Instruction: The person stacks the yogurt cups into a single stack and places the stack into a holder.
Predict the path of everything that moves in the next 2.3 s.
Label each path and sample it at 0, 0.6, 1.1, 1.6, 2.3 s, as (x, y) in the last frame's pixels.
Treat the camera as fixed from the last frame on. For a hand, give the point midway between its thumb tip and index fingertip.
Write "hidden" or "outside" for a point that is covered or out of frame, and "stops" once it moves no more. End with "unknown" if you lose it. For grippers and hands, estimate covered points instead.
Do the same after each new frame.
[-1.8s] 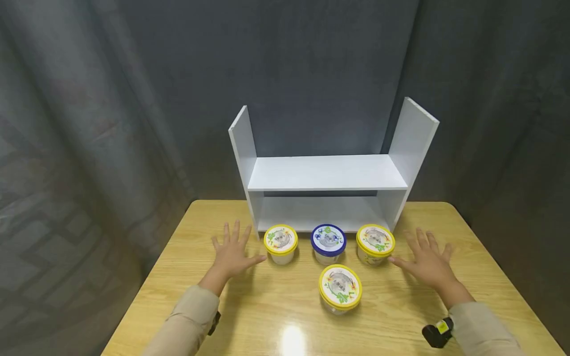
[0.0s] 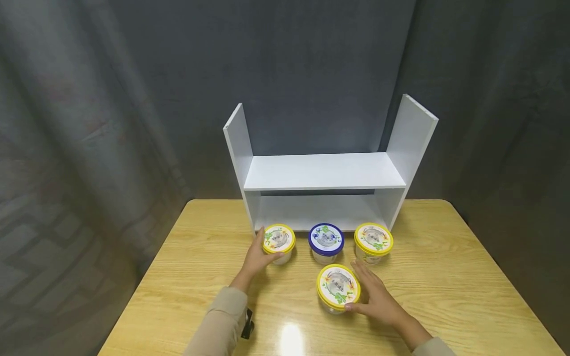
yellow-lidded yogurt cup: (338, 289) (338, 289) (337, 287) (333, 286) (327, 268)
right hand: (352, 286) (347, 290) (347, 289) (343, 287) (337, 269)

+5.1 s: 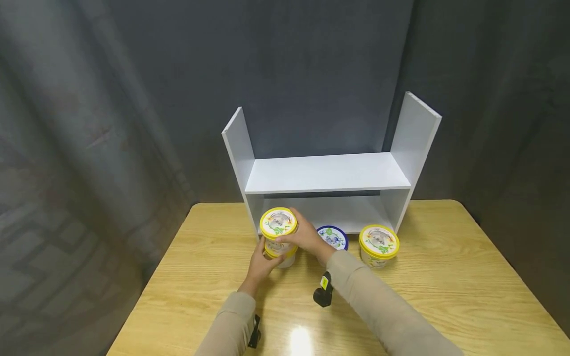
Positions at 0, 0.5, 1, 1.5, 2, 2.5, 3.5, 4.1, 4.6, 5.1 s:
yellow-lidded yogurt cup: (379, 246) (379, 246) (379, 246) (379, 246) (379, 246) (379, 246) (378, 246) (378, 246) (378, 241) (372, 230)
right hand: (286, 224) (290, 224) (307, 230) (334, 234) (364, 233) (385, 235) (391, 244) (391, 245) (391, 238) (388, 228)

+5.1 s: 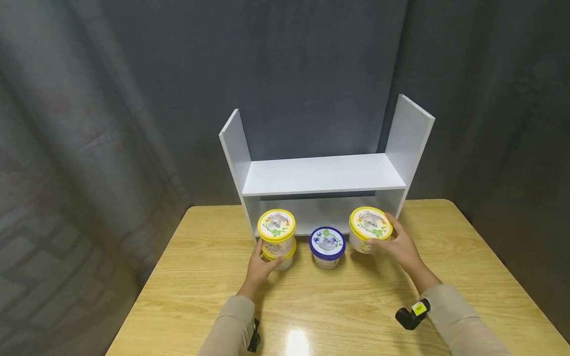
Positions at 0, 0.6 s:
yellow-lidded yogurt cup: (370, 229) (349, 219)
right hand: (384, 227) (363, 217)

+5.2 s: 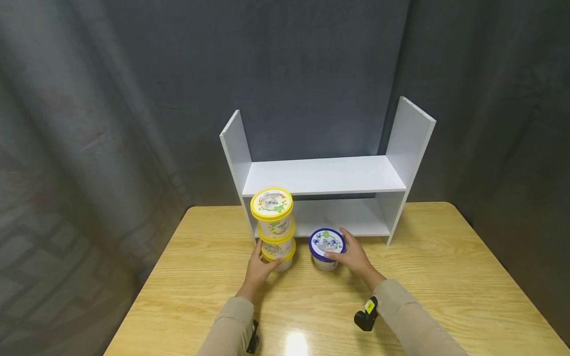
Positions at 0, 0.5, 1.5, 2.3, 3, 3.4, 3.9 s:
blue-lidded yogurt cup: (327, 249) (327, 249) (328, 250) (325, 240) (325, 226) (325, 214) (323, 191)
right hand: (338, 243) (335, 247) (336, 250) (337, 240) (337, 223) (338, 209) (336, 184)

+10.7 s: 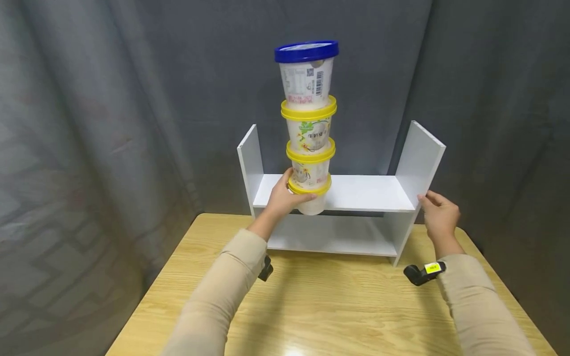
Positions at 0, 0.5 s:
right hand: (429, 194) (446, 204)

